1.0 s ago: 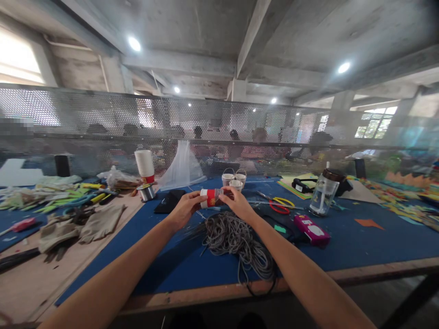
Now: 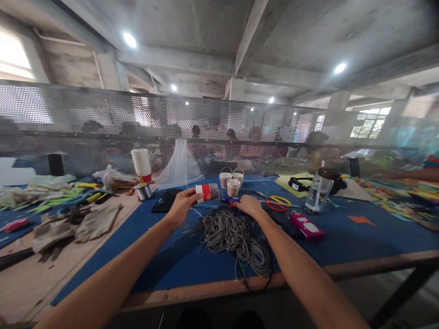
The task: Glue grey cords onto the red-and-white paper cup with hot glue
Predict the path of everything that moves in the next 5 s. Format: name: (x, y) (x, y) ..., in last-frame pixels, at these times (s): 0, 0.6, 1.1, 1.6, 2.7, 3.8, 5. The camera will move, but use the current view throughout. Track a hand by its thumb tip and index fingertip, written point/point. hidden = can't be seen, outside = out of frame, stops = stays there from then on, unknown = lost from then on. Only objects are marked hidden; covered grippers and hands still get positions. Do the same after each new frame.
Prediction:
red-and-white paper cup: (206, 192) (200, 191) (200, 192) (200, 190) stops
blue hot glue gun: (232, 200) (230, 184) (232, 177) (227, 184) (222, 190) stops
left hand: (205, 194)/(206, 191) (198, 190)/(197, 189) (197, 191)/(197, 191) (199, 191)/(199, 189) stops
right hand: (234, 203)/(241, 204) (231, 187)/(232, 192) (229, 184)/(230, 182) (223, 189)/(223, 189) (218, 195)/(222, 192) stops

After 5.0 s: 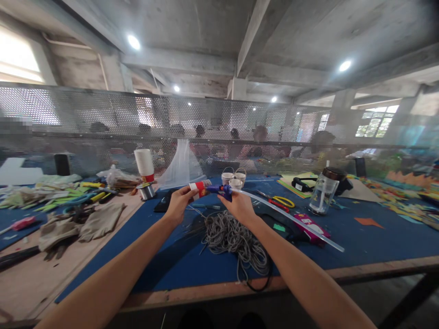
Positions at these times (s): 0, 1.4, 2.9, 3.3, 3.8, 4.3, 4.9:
red-and-white paper cup: (200, 188) (198, 188) (199, 189) (203, 191) (205, 192) (207, 195) (211, 200)
blue hot glue gun: (223, 191) (222, 193) (235, 187) (231, 198) (231, 203) (225, 205) hidden
left hand: (200, 189)/(200, 187) (198, 188)/(199, 186) (196, 188)/(196, 187) (201, 190)/(201, 189) (203, 191)/(203, 191) (206, 193)/(206, 193) (212, 198)/(212, 198)
right hand: (220, 196)/(224, 193) (219, 198)/(223, 195) (232, 190)/(232, 200) (229, 199)/(237, 208) (233, 201)/(240, 204) (220, 196)/(221, 189) (223, 194)/(222, 194)

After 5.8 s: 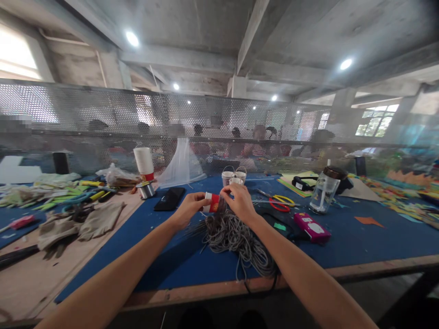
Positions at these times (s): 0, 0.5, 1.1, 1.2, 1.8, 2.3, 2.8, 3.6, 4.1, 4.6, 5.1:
red-and-white paper cup: (213, 202) (213, 203) (214, 202) (214, 202) (215, 203) (215, 204) (215, 203) (211, 195) (209, 194) stops
left hand: (213, 200)/(215, 200) (213, 202)/(216, 200) (213, 202)/(216, 200) (213, 202)/(216, 200) (214, 203)/(217, 201) (214, 204)/(217, 202) (214, 203)/(216, 201) (209, 194)/(213, 193) (207, 193)/(210, 191) (206, 191)/(209, 190) (205, 190)/(206, 189)

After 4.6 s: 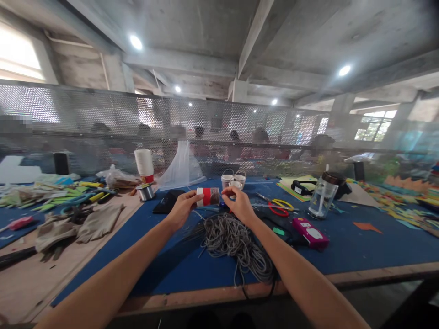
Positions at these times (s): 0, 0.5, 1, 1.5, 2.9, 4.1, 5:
red-and-white paper cup: (207, 196) (206, 194) (206, 194) (206, 194) (203, 192) stops
blue hot glue gun: (224, 207) (224, 207) (232, 205) (234, 193) (229, 188) (223, 194) (223, 194)
right hand: (225, 196)/(223, 194) (226, 196)/(226, 196) (232, 208)/(240, 209) (235, 196)/(239, 200) (223, 193)/(224, 189) (217, 199)/(223, 195) (217, 199)/(223, 194)

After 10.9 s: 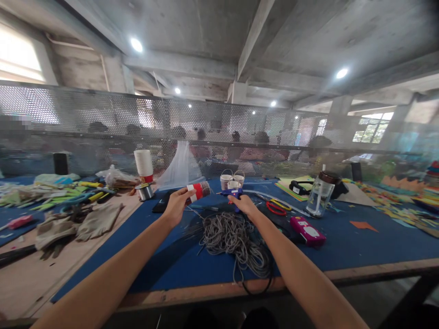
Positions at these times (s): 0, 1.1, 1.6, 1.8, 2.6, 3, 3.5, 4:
red-and-white paper cup: (198, 191) (202, 193) (204, 194) (205, 195) (210, 201) (211, 204) stops
blue hot glue gun: (233, 194) (232, 200) (226, 205) (226, 205) hidden hidden hidden hidden
left hand: (197, 189)/(198, 188) (201, 192)/(202, 190) (204, 194)/(205, 192) (206, 195)/(206, 194) (210, 200)/(212, 199) (212, 203)/(214, 202) stops
right hand: (229, 196)/(234, 205) (233, 201)/(241, 203) (229, 193)/(230, 196) (219, 197)/(220, 192) (221, 195)/(221, 196) stops

